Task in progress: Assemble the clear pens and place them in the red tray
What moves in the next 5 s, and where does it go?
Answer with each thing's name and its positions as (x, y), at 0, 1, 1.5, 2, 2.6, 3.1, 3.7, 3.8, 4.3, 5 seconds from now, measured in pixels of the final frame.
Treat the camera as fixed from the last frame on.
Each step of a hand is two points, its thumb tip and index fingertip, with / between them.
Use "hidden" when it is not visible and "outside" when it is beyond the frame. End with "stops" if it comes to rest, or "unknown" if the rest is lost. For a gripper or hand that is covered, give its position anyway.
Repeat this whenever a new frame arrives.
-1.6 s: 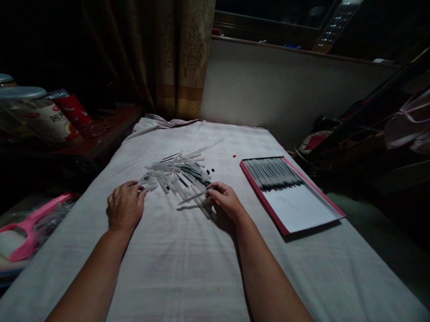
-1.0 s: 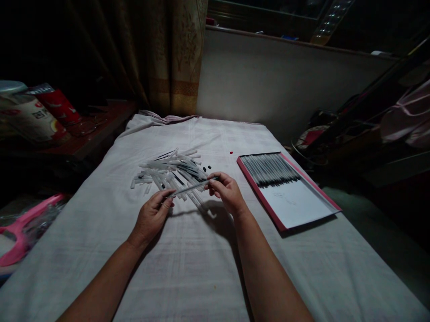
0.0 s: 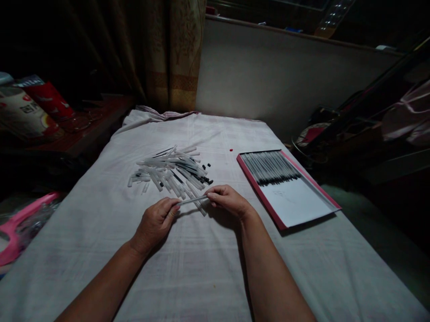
clear pen: (193, 199) (197, 193) (261, 166) (254, 166) hidden hidden hidden hidden hidden hidden
pile of clear pen barrels and refills: (170, 171) (170, 171) (170, 171) (170, 171) (172, 169) (179, 174) (179, 187) (180, 191) (183, 198) (183, 197)
left hand: (178, 207)/(182, 204) (182, 205)/(185, 199) (181, 202)/(184, 198) (181, 202)/(184, 199) (148, 162)/(149, 156) (170, 164)/(171, 158) (176, 189)/(178, 178) (178, 196)/(179, 184) (154, 190)/(152, 180) (181, 223)/(183, 199)
right hand: (205, 196)/(206, 200) (206, 191)/(205, 187) (261, 163)/(262, 161) (257, 170)/(257, 168) (192, 154)/(192, 150) (186, 153)/(190, 154) (194, 179)/(195, 176) (195, 186)/(196, 182) (224, 184)/(220, 178) (216, 191)/(213, 187)

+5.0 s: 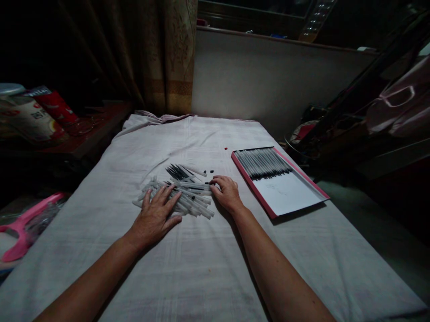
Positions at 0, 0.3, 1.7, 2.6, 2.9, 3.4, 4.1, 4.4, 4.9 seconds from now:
pile of clear pen barrels and refills: (179, 192) (180, 191) (169, 185) stops
clear pen: hidden hidden (157, 188) (162, 185) (163, 186) (161, 188) (161, 189) (167, 193) (166, 191)
black ink refill: hidden hidden hidden (186, 164) (185, 164) (178, 165) hidden hidden hidden
small black end cap: hidden hidden hidden hidden hidden hidden (214, 183) (204, 179) (178, 184)
left hand: (179, 216)/(180, 194) (179, 209)/(179, 189) (152, 197)/(155, 190) (153, 197)/(158, 189) (153, 197)/(157, 189) (154, 197)/(158, 192) (154, 197)/(156, 192) (159, 200)/(164, 194) (158, 199)/(162, 193)
right hand: (212, 186)/(208, 183) (212, 185)/(208, 184) (182, 189)/(182, 190) (178, 173)/(177, 173) (176, 172)/(176, 172) (168, 179)/(165, 181) (217, 184)/(216, 183) (206, 181)/(203, 178) (180, 190)/(179, 187)

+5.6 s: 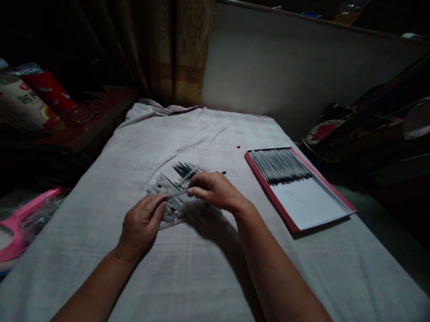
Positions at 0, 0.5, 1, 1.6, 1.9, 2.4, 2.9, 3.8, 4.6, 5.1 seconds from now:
clear pen: (175, 195) (175, 196) (177, 197) (177, 197) (177, 197) (178, 196) (178, 197) (188, 203) (212, 209) (222, 207)
left hand: (165, 205)/(170, 197) (166, 205)/(170, 197) (167, 205)/(171, 198) (168, 206)/(171, 199) (168, 206)/(171, 198) (168, 206)/(171, 198) (167, 206)/(172, 198) (176, 213)/(179, 206) (149, 189)/(153, 183) (154, 189)/(155, 188)
right hand: (188, 192)/(189, 194) (191, 193)/(192, 195) (191, 195)/(193, 196) (192, 193)/(195, 198) (191, 195)/(192, 195) (192, 192)/(196, 198) (190, 190)/(195, 201) (202, 195)/(206, 212) (225, 205)/(224, 207) (237, 199)/(233, 192)

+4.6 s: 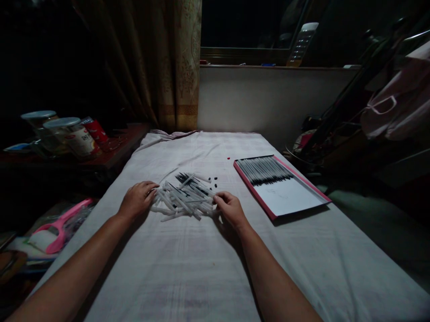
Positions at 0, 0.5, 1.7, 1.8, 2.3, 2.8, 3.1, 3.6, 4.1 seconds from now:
clear pen: (204, 201) (211, 200) (200, 198) (199, 200) (199, 198) (202, 207) (203, 209) (202, 210) (255, 173)
left hand: (158, 191)/(161, 189) (162, 193)/(162, 193) (180, 194)/(177, 191) (180, 194)/(177, 192) (184, 195)/(179, 194) (195, 209)/(193, 211) (194, 211)/(193, 219) (193, 209)/(192, 218) (188, 201)/(189, 198)
right hand: (212, 197)/(213, 201) (221, 192)/(220, 190) (210, 202)/(205, 202) (209, 203)/(204, 203) (213, 201)/(208, 202) (213, 209)/(212, 210) (213, 208)/(213, 211) (211, 209)/(208, 215) (254, 172)/(254, 174)

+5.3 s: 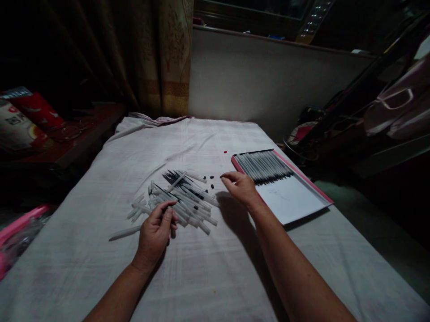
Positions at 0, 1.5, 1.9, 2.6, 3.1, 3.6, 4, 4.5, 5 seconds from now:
clear pen: hidden (168, 206) (168, 204) (168, 205) (171, 204) (177, 203) (177, 204) (182, 203) (182, 205)
black ink refill: hidden hidden (205, 179) (207, 182) (203, 187) (187, 194) hidden hidden hidden
small black end cap: hidden hidden hidden hidden hidden hidden (197, 204) (196, 195) (194, 197)
right hand: (224, 178)/(220, 177) (199, 183)/(198, 182) (215, 177)/(212, 177) (221, 169)/(222, 173) (217, 173)/(217, 176) (192, 199)/(184, 200) (197, 211)/(194, 209) (197, 199)/(194, 198) (194, 199)/(193, 202)

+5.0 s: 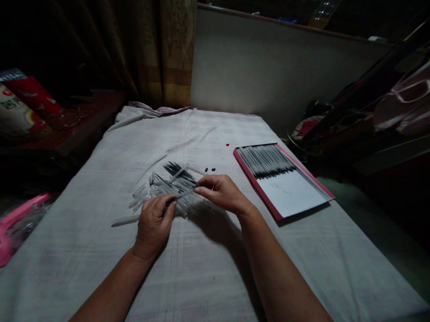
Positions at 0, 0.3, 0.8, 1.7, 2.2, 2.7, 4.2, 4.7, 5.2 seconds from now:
clear pen: (183, 195) (184, 196) (185, 195) (186, 196) (186, 195) (188, 197) (217, 193) (211, 198) (207, 211)
left hand: (175, 203)/(177, 197) (176, 203)/(178, 198) (176, 203)/(178, 198) (177, 204)/(178, 199) (177, 204)/(179, 199) (179, 206)/(182, 199) (169, 198)/(167, 191) (191, 212)/(189, 202) (194, 220)/(195, 214)
right hand: (195, 190)/(194, 193) (195, 191)/(195, 193) (198, 191)/(197, 193) (199, 191)/(197, 193) (198, 191)/(199, 198) (196, 188)/(203, 199) (233, 187)/(232, 189) (229, 191)/(227, 191) (219, 211)/(218, 210)

